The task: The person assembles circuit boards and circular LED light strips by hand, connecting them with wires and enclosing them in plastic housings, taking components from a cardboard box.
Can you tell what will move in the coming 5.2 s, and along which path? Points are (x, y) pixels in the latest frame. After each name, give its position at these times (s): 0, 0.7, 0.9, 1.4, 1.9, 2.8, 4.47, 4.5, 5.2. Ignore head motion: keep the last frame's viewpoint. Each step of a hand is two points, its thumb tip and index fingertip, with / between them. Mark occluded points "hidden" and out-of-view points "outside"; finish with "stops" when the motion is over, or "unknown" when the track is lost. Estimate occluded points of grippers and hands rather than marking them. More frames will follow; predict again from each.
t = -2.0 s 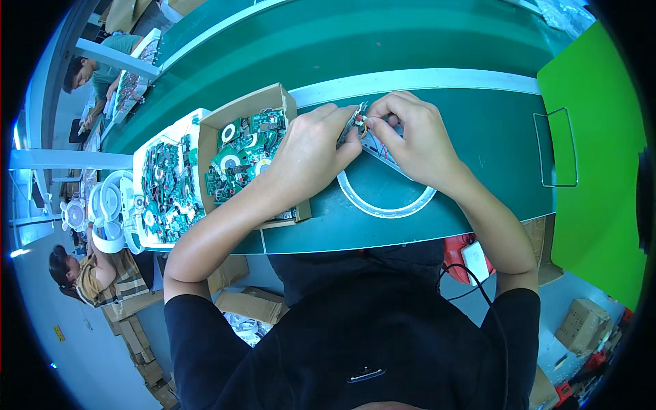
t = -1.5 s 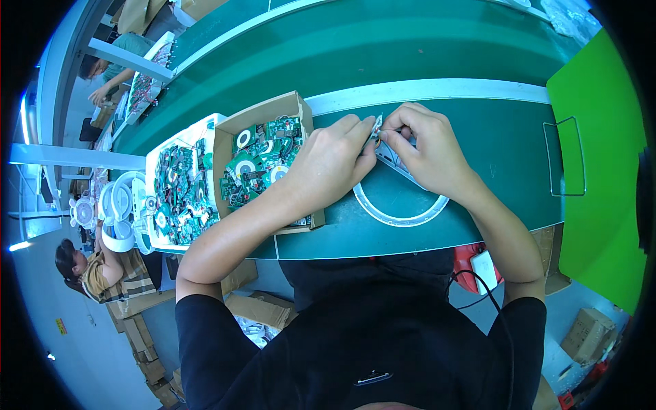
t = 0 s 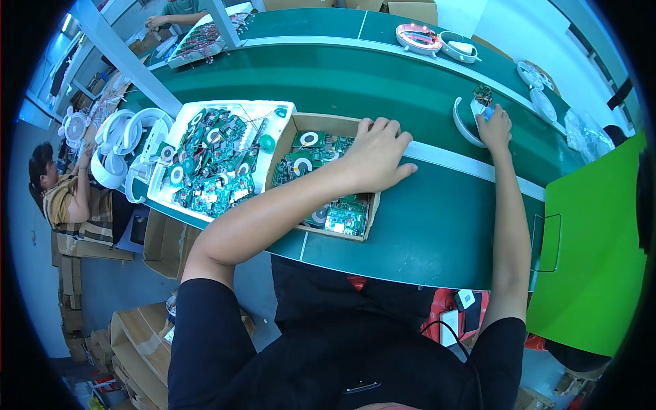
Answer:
white ring-shaped plastic housing: (475, 122) (509, 131) (509, 131) (509, 131) (509, 131) (509, 131) hidden hidden hidden
small green circuit board: (483, 94) (553, 120) (553, 120) (553, 120) (553, 120) (553, 120) hidden hidden hidden
small green circuit board: hidden hidden (307, 136) (340, 125) (409, 181) (430, 170) (432, 165) stops
left hand: (409, 169)/(405, 140) (304, 151)/(319, 136) (304, 148)/(315, 134) (325, 119)/(335, 115) (380, 159)/(392, 134) (382, 155)/(380, 145) stops
right hand: (479, 116)/(498, 104) (427, 169)/(427, 159) (424, 173)/(424, 163) (416, 175)/(422, 156) (403, 190)/(413, 181) (428, 175)/(429, 165) (429, 173)/(431, 159) (429, 173)/(431, 158) (434, 168)/(439, 159)

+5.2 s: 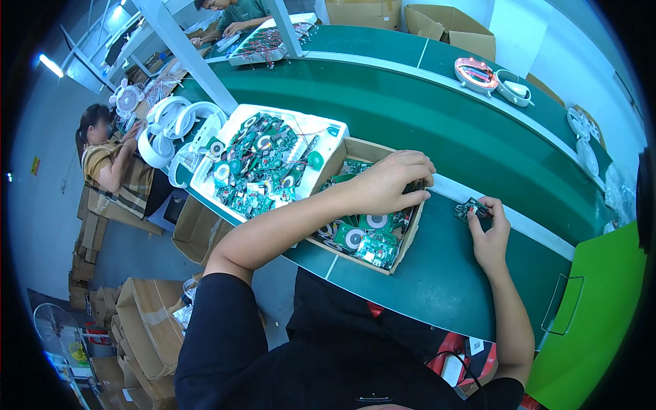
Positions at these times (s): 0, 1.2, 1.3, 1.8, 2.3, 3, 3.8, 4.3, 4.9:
right hand: (473, 212)/(480, 204) (470, 213)/(478, 209) (469, 213)/(477, 208) (473, 211)/(480, 205) (472, 213)/(478, 209) (468, 216)/(473, 212) (463, 221)/(467, 213) (467, 218)/(472, 211) (472, 216)/(477, 210)

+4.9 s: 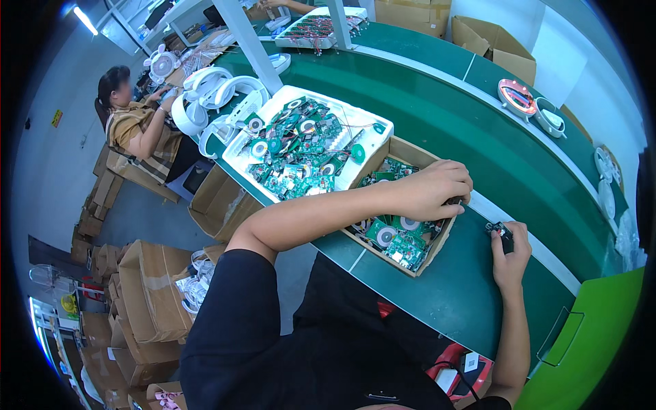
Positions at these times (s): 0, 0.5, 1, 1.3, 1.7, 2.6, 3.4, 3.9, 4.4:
small green circuit board: (500, 232) (496, 231) (496, 229) (495, 226) (498, 225) (562, 231) (489, 216) (483, 211) (484, 222)
white ring-shaped plastic housing: (275, 65) (275, 65) (275, 65) (275, 65) (339, 74) (497, 280) stops
left hand: (459, 213)/(462, 204) (459, 205)/(474, 163) (345, 74)/(330, 49) (312, 84)/(299, 68) (307, 74)/(297, 62) (465, 312)/(473, 310) (491, 214)/(484, 207) (486, 211)/(483, 202) (478, 222)/(484, 206)
right hand: (495, 234)/(501, 229) (492, 234)/(497, 229) (493, 231)/(498, 226) (490, 227)/(496, 223) (492, 226)/(496, 223) (555, 232)/(568, 218) (492, 279)/(485, 271) (481, 266)/(481, 260) (487, 246)/(490, 239)

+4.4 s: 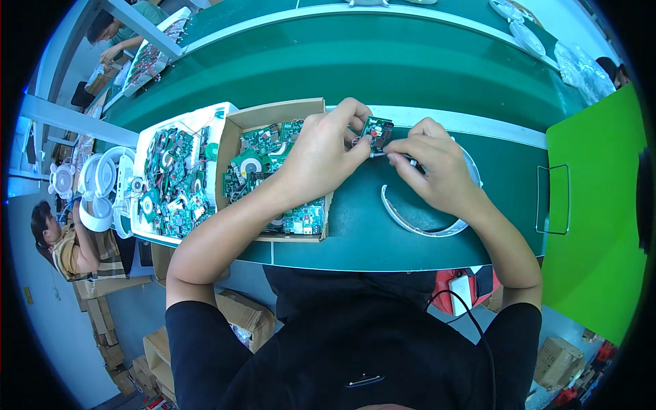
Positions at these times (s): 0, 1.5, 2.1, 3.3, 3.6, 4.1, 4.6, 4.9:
small green circuit board: (375, 134) (388, 151) (395, 149) (386, 154) (387, 158) (389, 168) (372, 145) (370, 144)
left hand: (367, 139)/(365, 118) (384, 166)/(381, 151) (381, 170)/(385, 160) (379, 166)/(381, 149) (377, 171)/(381, 153) (377, 180)/(381, 163) (370, 139)/(368, 124) (371, 142)/(372, 123)
right hand: (394, 159)/(392, 149) (395, 161)/(402, 158) (401, 164)/(403, 165) (407, 159)/(410, 155) (397, 168)/(399, 156) (397, 177)/(402, 170) (412, 207)/(405, 196) (413, 206)/(406, 195)

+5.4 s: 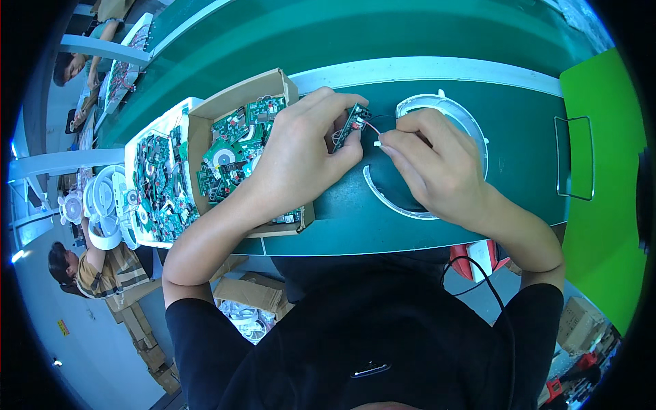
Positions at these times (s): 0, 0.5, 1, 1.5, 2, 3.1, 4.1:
small green circuit board: (352, 125) (369, 140) (355, 112) (372, 120) (374, 124) (369, 120) (367, 110)
white ring-shaped plastic housing: (426, 156) (426, 156) (426, 156) (407, 155) (410, 154) (414, 157) (403, 154)
left hand: (354, 136)/(365, 104) (368, 159)/(385, 118) (353, 129)/(356, 101) (362, 134)/(349, 127) (365, 139)/(354, 135) (366, 135)/(349, 130) (359, 127)/(353, 105)
right hand: (390, 152)/(389, 139) (390, 153)/(396, 144) (400, 137)/(398, 129) (395, 132)/(398, 127) (394, 137)/(402, 134) (399, 128)/(400, 127) (393, 125)/(395, 114)

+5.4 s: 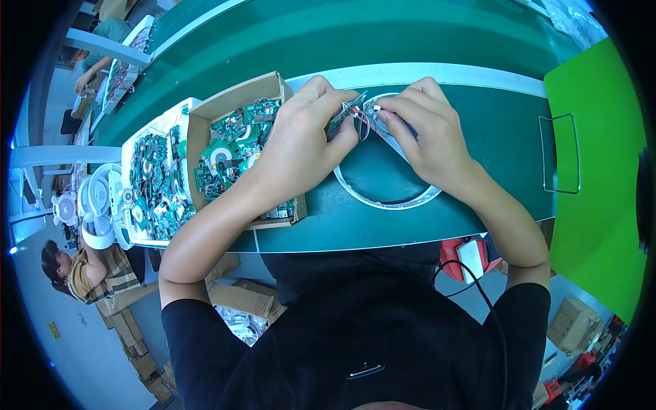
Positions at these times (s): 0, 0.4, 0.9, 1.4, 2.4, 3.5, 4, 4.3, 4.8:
small green circuit board: (347, 111) (352, 102) (373, 106) (375, 113) (398, 17) (525, 21) stops
white ring-shaped plastic housing: (387, 152) (392, 150) (397, 150) (397, 152) (416, 56) (518, 45) stops
green circuit board with white coil: hidden hidden hidden hidden hidden (268, 154) (251, 142) (250, 114) (256, 104)
left hand: (350, 121)/(356, 97) (352, 110)/(359, 84) (368, 114)/(380, 83) (367, 121)/(380, 86) (342, 83)/(333, 61) (264, 165)/(266, 138) (250, 154)/(241, 136) (258, 121)/(242, 112) (259, 104)/(250, 96)
right hand: (384, 118)/(382, 105) (388, 108)/(384, 102) (388, 107)/(389, 103) (388, 113)/(393, 110) (448, 38)/(444, 36) (379, 80)/(377, 76) (387, 88)/(382, 72) (383, 87)/(379, 73) (387, 66)/(388, 60)

